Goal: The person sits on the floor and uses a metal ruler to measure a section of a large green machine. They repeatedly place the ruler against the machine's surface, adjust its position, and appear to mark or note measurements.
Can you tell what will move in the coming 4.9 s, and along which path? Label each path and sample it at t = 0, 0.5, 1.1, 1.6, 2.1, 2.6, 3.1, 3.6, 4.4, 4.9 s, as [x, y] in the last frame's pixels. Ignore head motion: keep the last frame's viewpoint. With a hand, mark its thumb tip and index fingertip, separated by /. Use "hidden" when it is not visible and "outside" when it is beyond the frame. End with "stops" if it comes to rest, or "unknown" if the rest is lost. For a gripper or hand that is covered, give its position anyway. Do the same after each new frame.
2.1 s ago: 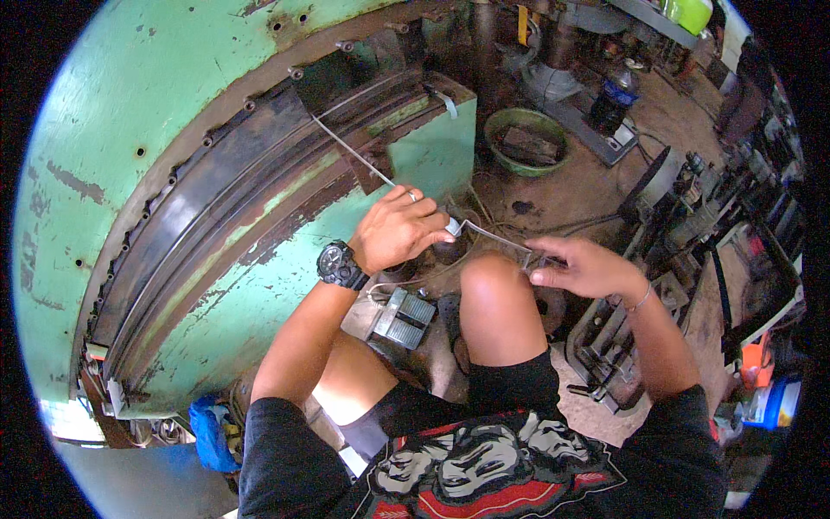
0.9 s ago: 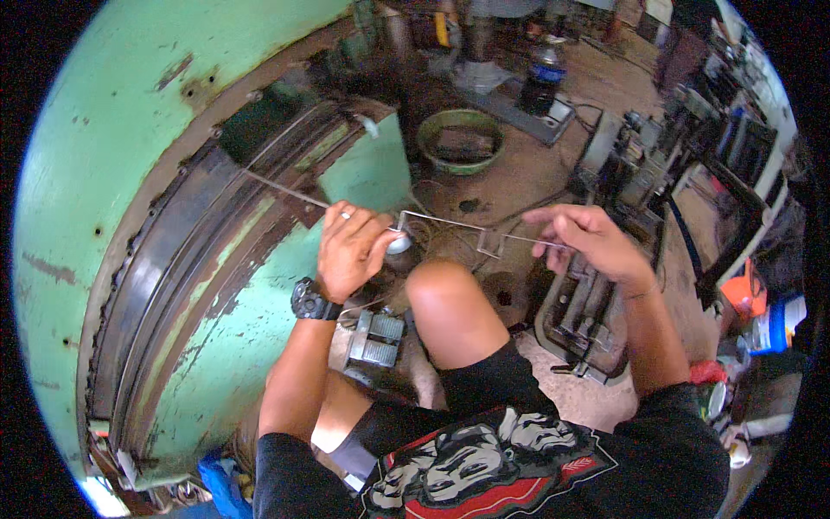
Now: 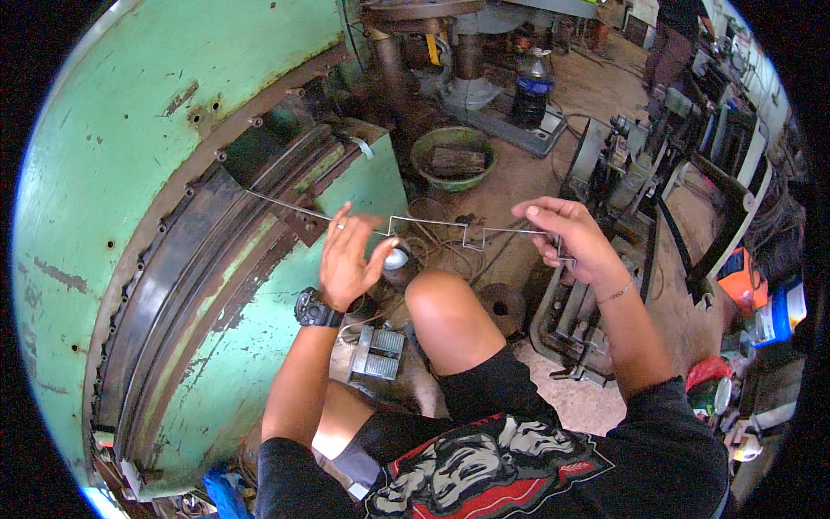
bent metal strip: [394, 219] [384, 226] [377, 227] [373, 230] [369, 267] [376, 282] [369, 298] [361, 314] [358, 323] [357, 323]
left hand: [394, 245]/[379, 221] [479, 268]/[463, 232] [458, 273]/[445, 238] [457, 283]/[441, 230] [360, 259]/[374, 265] [360, 283]/[382, 276] [368, 301]/[383, 301] [352, 319]/[369, 310] [350, 332]/[365, 311] [346, 336]/[360, 307]
right hand: [530, 215]/[517, 213] [513, 237]/[502, 234] [559, 197]/[509, 232] [496, 262]/[485, 253] [479, 319]/[472, 303] [434, 330]/[422, 327] [429, 326]/[425, 336] [458, 286]/[455, 296] [471, 324]/[475, 332] [477, 327]/[482, 335]

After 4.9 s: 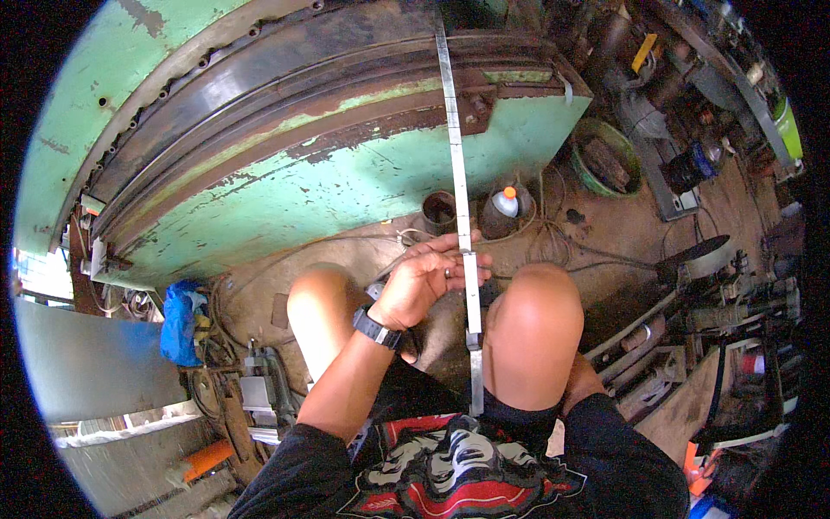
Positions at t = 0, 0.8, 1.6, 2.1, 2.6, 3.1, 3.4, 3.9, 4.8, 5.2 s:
bent metal strip: [468, 253] [472, 245] [466, 92] [440, 51] [437, 44] [435, 44] stops
left hand: [453, 260]/[479, 238] [460, 243]/[483, 235] [460, 94]/[479, 92] [475, 65]/[445, 66] [453, 53]/[450, 55] [447, 50]/[451, 48] stops
right hand: [524, 316]/[521, 325] [530, 319]/[528, 330] [544, 228]/[554, 185] [501, 132]/[506, 110] [487, 120]/[492, 104] [482, 121]/[491, 108] [481, 115]/[489, 96] stops

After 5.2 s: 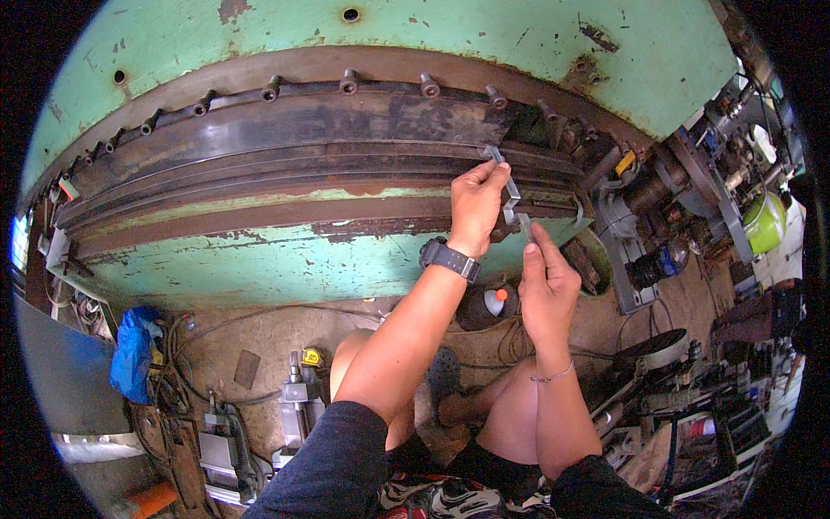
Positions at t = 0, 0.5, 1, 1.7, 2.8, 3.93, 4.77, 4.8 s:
bent metal strip: [497, 154] [495, 153] [498, 145] [495, 144] [496, 150] [503, 244] [435, 303] [433, 306]
left hand: [507, 165]/[508, 165] [504, 164]/[509, 166] [499, 160]/[506, 163] [495, 180]/[504, 180] [498, 181]/[508, 179] [529, 254]/[527, 262] [457, 321]/[466, 307] [443, 322]/[457, 305]
right hand: [530, 245]/[534, 226] [529, 247]/[533, 230] [548, 220]/[547, 206] [548, 207]/[546, 195] [550, 216]/[546, 207] [558, 325]/[546, 308] [492, 363]/[488, 347] [490, 363]/[486, 347]

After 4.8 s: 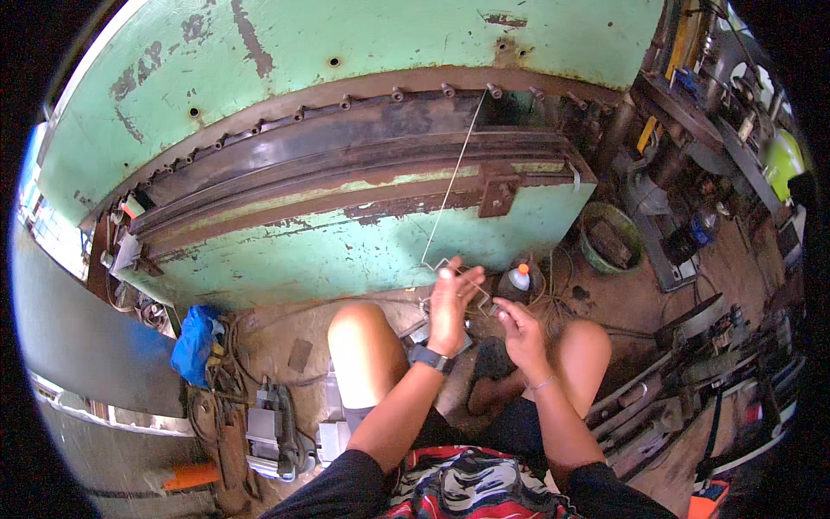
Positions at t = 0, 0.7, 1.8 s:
bent metal strip: [442, 261] [481, 249] [469, 153]
left hand: [446, 268]/[464, 260] [486, 263]/[478, 256] [470, 156]/[465, 160]
right hand: [502, 314]/[497, 300] [475, 310]/[466, 305] [471, 177]/[467, 201]

